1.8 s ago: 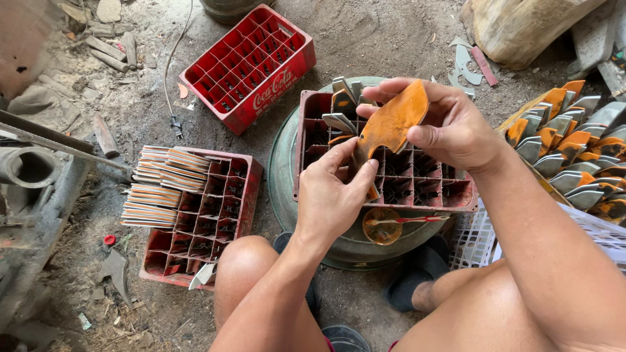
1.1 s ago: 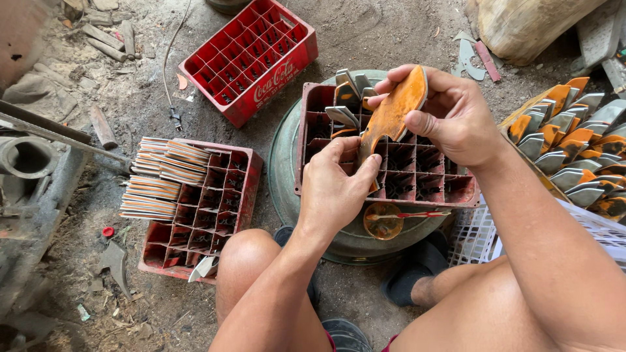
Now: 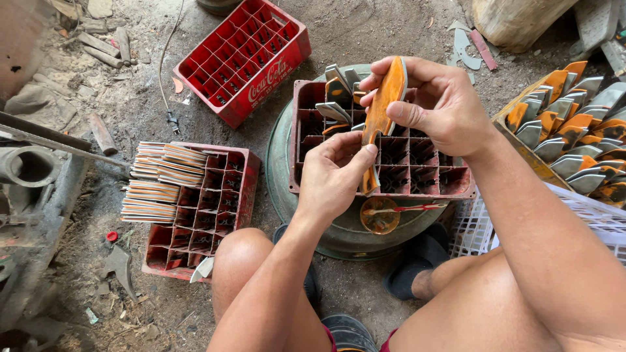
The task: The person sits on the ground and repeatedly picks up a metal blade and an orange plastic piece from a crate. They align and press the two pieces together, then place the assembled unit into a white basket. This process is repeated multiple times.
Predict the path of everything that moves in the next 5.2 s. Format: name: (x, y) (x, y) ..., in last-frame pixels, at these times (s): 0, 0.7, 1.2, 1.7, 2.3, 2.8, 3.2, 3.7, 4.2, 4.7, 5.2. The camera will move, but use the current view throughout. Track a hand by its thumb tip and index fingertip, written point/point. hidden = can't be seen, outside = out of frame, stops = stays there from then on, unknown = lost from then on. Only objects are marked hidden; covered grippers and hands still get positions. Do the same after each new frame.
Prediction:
curved orange and gray layered piece: (382, 115) (380, 114) (377, 118) (377, 118) (379, 119) (397, 143) (385, 151) (383, 130) (386, 123) (402, 127) (402, 136)
left hand: (372, 148)/(370, 135) (371, 147)/(369, 138) (370, 150)/(367, 144) (370, 149)/(369, 143) (373, 150)/(369, 146) (382, 150)/(393, 188) (373, 151)/(385, 189) (325, 132)/(384, 160) (315, 131)/(375, 163) (347, 136)/(393, 165) (359, 142)/(389, 180)
right hand: (390, 110)/(375, 72) (388, 105)/(375, 61) (383, 110)/(372, 66) (383, 109)/(370, 63) (389, 105)/(372, 64) (447, 36)/(405, 95) (410, 39)/(387, 101) (477, 18)/(412, 70) (485, 25)/(413, 77) (526, 25)/(428, 73) (501, 17)/(441, 91)

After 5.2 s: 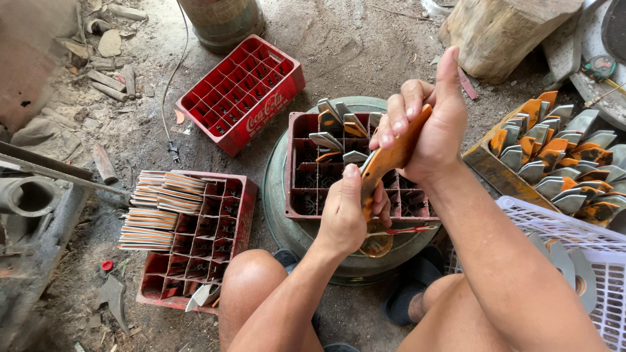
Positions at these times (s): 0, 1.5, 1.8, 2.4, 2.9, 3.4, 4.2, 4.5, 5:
curved orange and gray layered piece: (388, 159) (404, 150) (418, 160) (413, 142) (456, 130) (418, 136) (380, 142) (382, 132) (401, 137)
curved gray blade piece: (355, 156) (355, 156) (355, 156) (355, 156) (355, 154) (368, 145) (337, 182) (333, 182) (325, 189)
left hand: (349, 165)/(378, 199) (350, 153)/(376, 168) (358, 157)/(377, 186) (370, 150)/(385, 171) (347, 161)/(343, 153) (352, 131)/(345, 139) (332, 165)/(319, 172) (349, 183)/(327, 194) (323, 192)/(309, 208)
right hand: (465, 58)/(420, 119) (428, 106)/(406, 105) (473, 73)/(420, 116) (405, 112)/(396, 122) (447, 126)/(449, 113) (390, 162)/(411, 120) (359, 148)/(378, 127) (363, 127)/(373, 119) (400, 106)/(376, 106)

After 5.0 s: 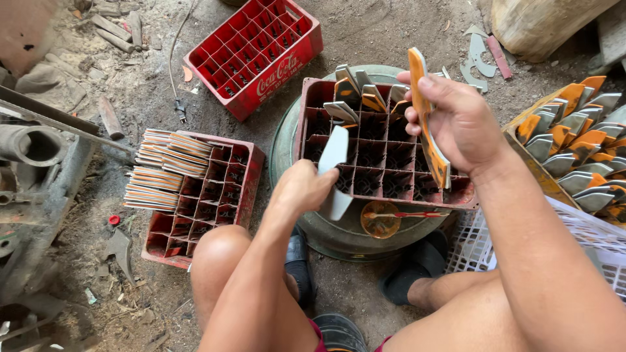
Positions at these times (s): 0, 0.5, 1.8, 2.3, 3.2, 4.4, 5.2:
curved orange and gray layered piece: (424, 117) (395, 119) (379, 130) (373, 139) (380, 146) (380, 146) (402, 154)
curved gray blade piece: (335, 168) (358, 132) (366, 131) (364, 139) (373, 146) (374, 146) (396, 154)
left hand: (332, 171)/(316, 187) (363, 152)/(361, 130) (372, 152)/(373, 135) (371, 152)/(377, 146) (378, 165)/(392, 175) (378, 177)/(386, 176) (382, 153)/(393, 192)
right hand: (428, 81)/(399, 79) (413, 106)/(386, 81) (377, 129)/(363, 100) (367, 136)/(362, 94) (371, 152)/(369, 72) (372, 152)/(371, 76) (446, 50)/(410, 114)

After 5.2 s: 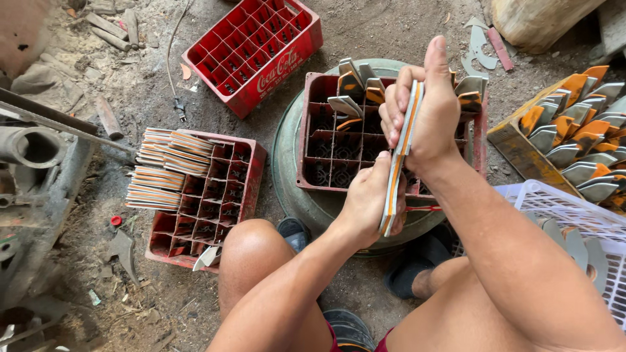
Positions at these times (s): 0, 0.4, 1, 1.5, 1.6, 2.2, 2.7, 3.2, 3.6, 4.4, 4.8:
curved orange and gray layered piece: (404, 152) (405, 146) (393, 146) (400, 157) (400, 160) (368, 133) outside outside (601, 268) stops
curved gray blade piece: (398, 152) (394, 143) (383, 144) (393, 151) (394, 158) (361, 133) outside outside (597, 268) stops
left hand: (384, 151)/(395, 190) (367, 143)/(391, 172) (344, 146)/(388, 184) (370, 142)/(392, 177) (380, 148)/(393, 186) (368, 131)/(388, 166) (480, 201)/(475, 210) (373, 195)/(366, 198) (315, 190)/(307, 192) (330, 199)/(318, 197) (339, 202)/(327, 199)
right hand: (447, 46)/(412, 111) (453, 40)/(399, 102) (459, 44)/(414, 107) (489, 35)/(425, 112) (468, 44)/(419, 121) (403, 131)/(383, 95) outside outside (608, 288)/(625, 290) (588, 290)/(606, 292) (594, 285)/(604, 291)

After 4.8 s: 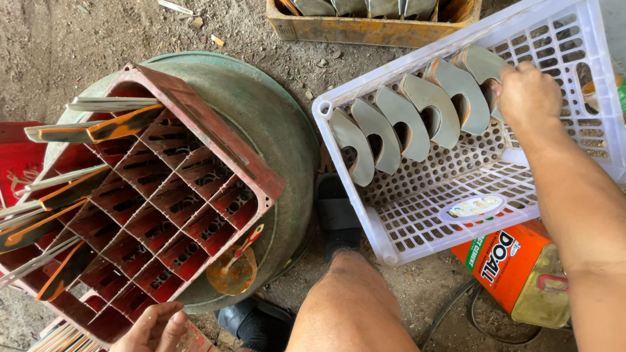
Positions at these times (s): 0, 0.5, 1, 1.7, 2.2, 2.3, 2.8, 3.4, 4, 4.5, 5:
curved gray blade piece: (37, 262) (37, 262) (37, 262) (54, 270) (57, 276) (67, 282) (44, 280) outside outside outside outside
curved orange plastic piece: (65, 272) (65, 272) (65, 272) (65, 272) (65, 272) (65, 272) (65, 272) (65, 272) (65, 272) outside outside
left hand: (182, 307)/(176, 306) (148, 345)/(142, 333) outside outside outside outside outside outside outside outside outside
right hand: (496, 86)/(509, 81) (448, 67)/(464, 57) unknown

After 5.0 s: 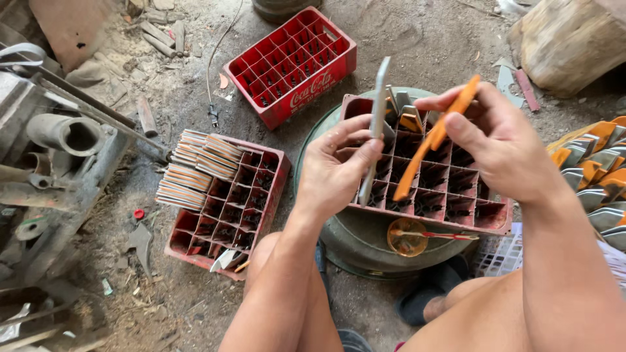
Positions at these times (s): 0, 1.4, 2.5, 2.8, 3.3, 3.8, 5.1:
curved gray blade piece: (377, 127) (457, 140) (454, 154) (462, 149) (452, 154) (462, 153) (470, 183)
curved orange plastic piece: (435, 137) (437, 150) (433, 163) (443, 157) (432, 160) (444, 160) (437, 191)
left hand: (378, 144)/(375, 117) (426, 165)/(427, 136) (432, 169)/(428, 141) (432, 182)/(432, 178) (428, 187)/(429, 182) (434, 187)/(432, 178) (426, 170)/(428, 215)
right hand: (451, 115)/(439, 94) (451, 131)/(439, 98) (432, 161)/(456, 82) (443, 158)/(465, 82) (432, 165)/(450, 89) (458, 129)/(448, 104) (511, 84)/(465, 147)

